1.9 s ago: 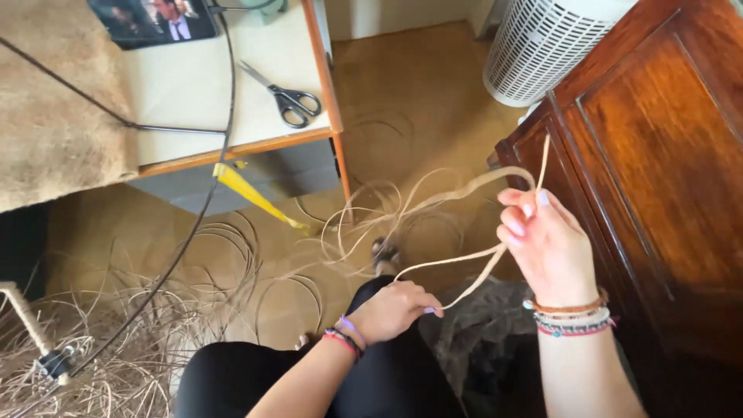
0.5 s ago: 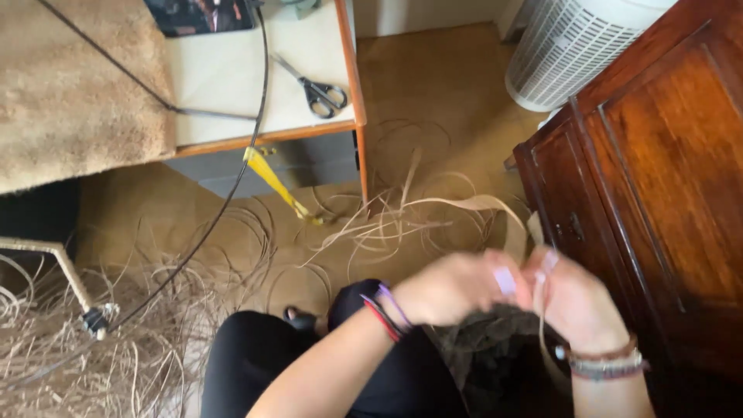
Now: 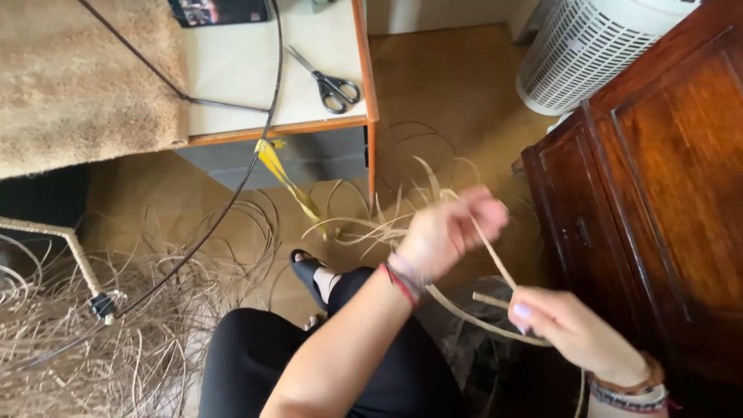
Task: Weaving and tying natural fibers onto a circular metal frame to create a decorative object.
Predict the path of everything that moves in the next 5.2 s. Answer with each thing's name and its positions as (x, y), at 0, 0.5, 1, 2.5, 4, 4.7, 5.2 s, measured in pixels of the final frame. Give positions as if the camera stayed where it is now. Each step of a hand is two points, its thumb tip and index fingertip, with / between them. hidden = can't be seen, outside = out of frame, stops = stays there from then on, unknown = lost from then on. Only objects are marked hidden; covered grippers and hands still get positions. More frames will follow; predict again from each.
long tan fiber strand: (493, 255) (555, 185) (475, 231) (518, 219) (439, 267) (454, 282) (438, 220)
left hand: (474, 212)/(487, 203) (461, 310)/(452, 313) (485, 167)/(507, 187) (460, 309)/(477, 300) (420, 192)/(442, 207) (290, 183)/(316, 199) (362, 258)/(359, 219)
right hand: (524, 310)/(527, 329) (619, 208)/(612, 228) (549, 292)/(511, 279) (536, 286)/(525, 294) (518, 322)/(500, 318) (528, 294)/(522, 309) (527, 274)/(513, 290)

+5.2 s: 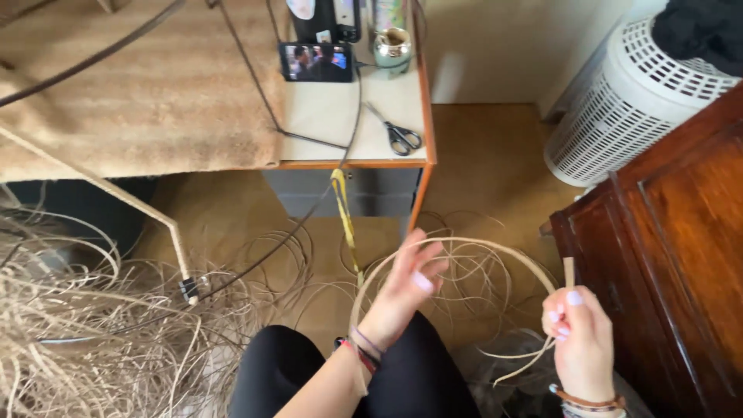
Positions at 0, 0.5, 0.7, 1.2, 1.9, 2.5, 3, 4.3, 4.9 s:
long tan fiber strand: (488, 245) (476, 262) (475, 270) (411, 253) (401, 301) (395, 312) (380, 303) (355, 297) (358, 303)
left hand: (423, 266)/(417, 236) (383, 283)/(366, 231) (396, 298)/(409, 243) (256, 237)/(283, 253) (377, 292)/(399, 275) (383, 310)/(411, 300) (337, 301)/(330, 296) (319, 326)/(305, 280) (332, 334)/(316, 277)
right hand: (569, 300)/(556, 313) (543, 294)/(531, 308) (531, 287)/(519, 301) (532, 271)/(520, 267) (421, 313)/(408, 316) (415, 322)/(411, 329) (427, 307)/(419, 303) (410, 293)/(404, 289) (390, 302)/(390, 300)

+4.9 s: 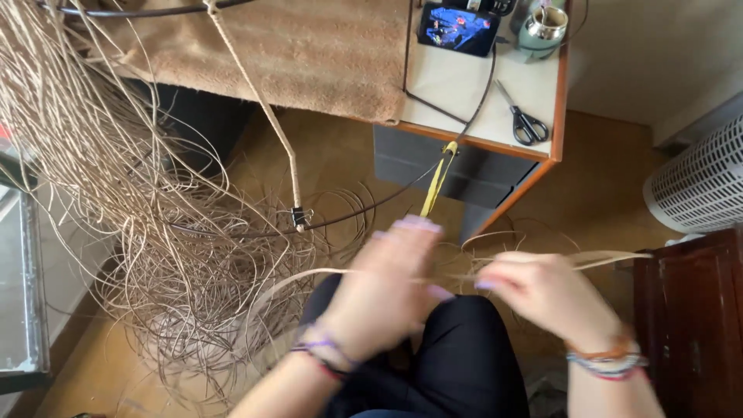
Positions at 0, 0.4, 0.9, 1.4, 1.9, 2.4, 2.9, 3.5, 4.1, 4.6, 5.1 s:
long tan fiber strand: (462, 278) (440, 261) (445, 254) (462, 261) (466, 274) (458, 273) (434, 258) (438, 156) outside outside outside
left hand: (432, 298)/(434, 241) (331, 272)/(332, 266) (353, 262)/(353, 254) (375, 271)/(388, 256) (429, 285)/(433, 270) (454, 288)/(453, 253) (351, 248)/(352, 239) (341, 153)/(363, 141) (245, 54)/(268, 60) outside outside
right hand: (491, 287)/(488, 284) (549, 276)/(541, 274) (534, 271)/(526, 272) (525, 271)/(517, 271) (490, 281)/(487, 280) (463, 280)/(465, 281) (524, 281)/(511, 285) (519, 181)/(516, 181) outside outside outside

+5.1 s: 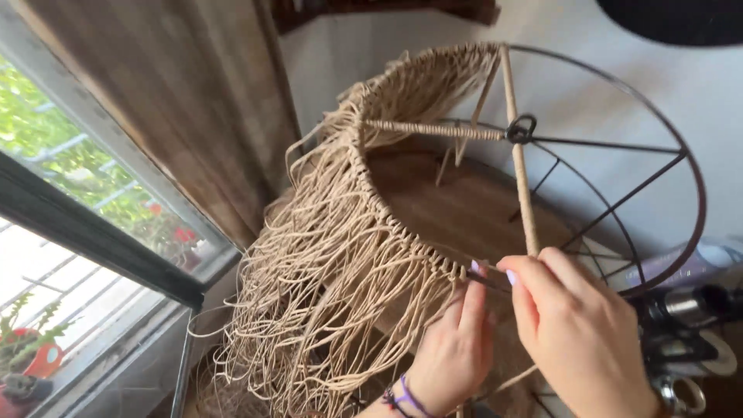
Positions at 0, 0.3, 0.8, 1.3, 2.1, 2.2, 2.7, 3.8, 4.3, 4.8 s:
long tan fiber strand: (492, 271) (540, 307) (507, 310) (505, 309) (476, 347) (476, 343) (488, 334) (460, 327) (454, 361) (452, 365)
left hand: (486, 323)/(479, 272) (497, 327)/(492, 314) (519, 339)/(519, 327) (507, 341)/(488, 343) (422, 390)/(421, 375) (415, 398)/(403, 356) (479, 367)/(465, 363) (458, 376)/(443, 348) (354, 385)/(352, 359) (351, 410)/(352, 404)
right hand: (524, 280)/(511, 267) (545, 373)/(588, 306) (503, 390)/(492, 363) (508, 345)/(508, 335) (511, 364)/(501, 349) (498, 368)/(491, 352) (509, 370)/(497, 352) (483, 369)/(469, 362) (482, 370)/(470, 352) (479, 369)/(469, 353)

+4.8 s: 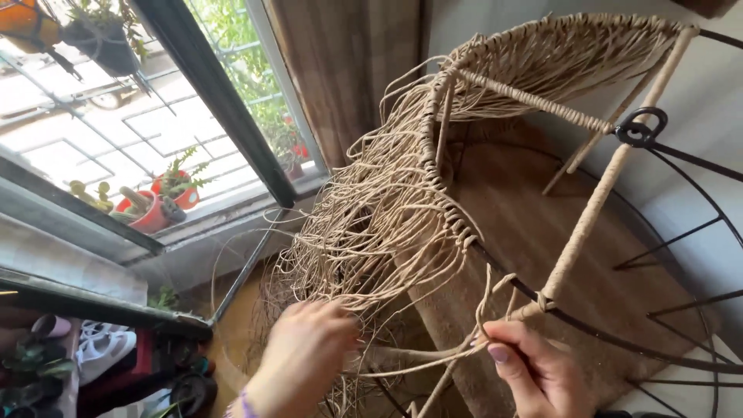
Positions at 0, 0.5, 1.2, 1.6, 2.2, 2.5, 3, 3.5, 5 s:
long tan fiber strand: (464, 343) (462, 327) (467, 342) (473, 329) (485, 316) (498, 305) (498, 309) (435, 328) (513, 311)
left hand: (352, 343)/(354, 338) (350, 345)/(345, 347) (384, 341)/(384, 334) (350, 341)/(347, 344) (383, 343)/(376, 342) (472, 332)/(471, 316) (491, 344)/(488, 327) (315, 336)/(305, 340) (465, 158)/(453, 218)

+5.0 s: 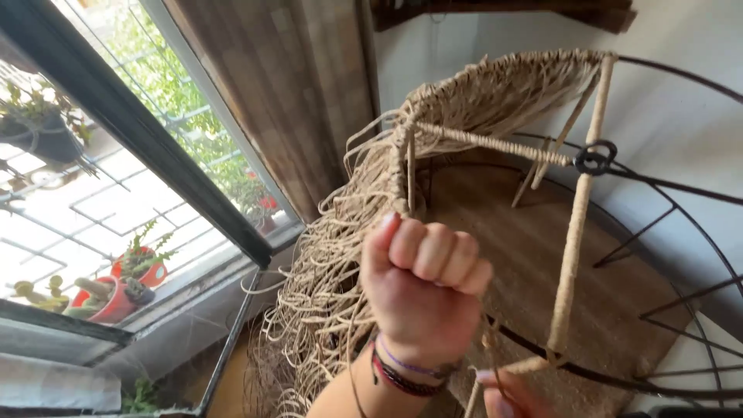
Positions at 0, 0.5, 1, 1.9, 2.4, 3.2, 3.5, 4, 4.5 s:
long tan fiber strand: (490, 343) (492, 336) (483, 362) (371, 327) (368, 312) hidden hidden hidden hidden
left hand: (397, 218)/(397, 277) (405, 300)/(399, 330) (431, 383)/(435, 406) (243, 346)/(250, 354) (265, 325)/(241, 346) outside outside outside outside

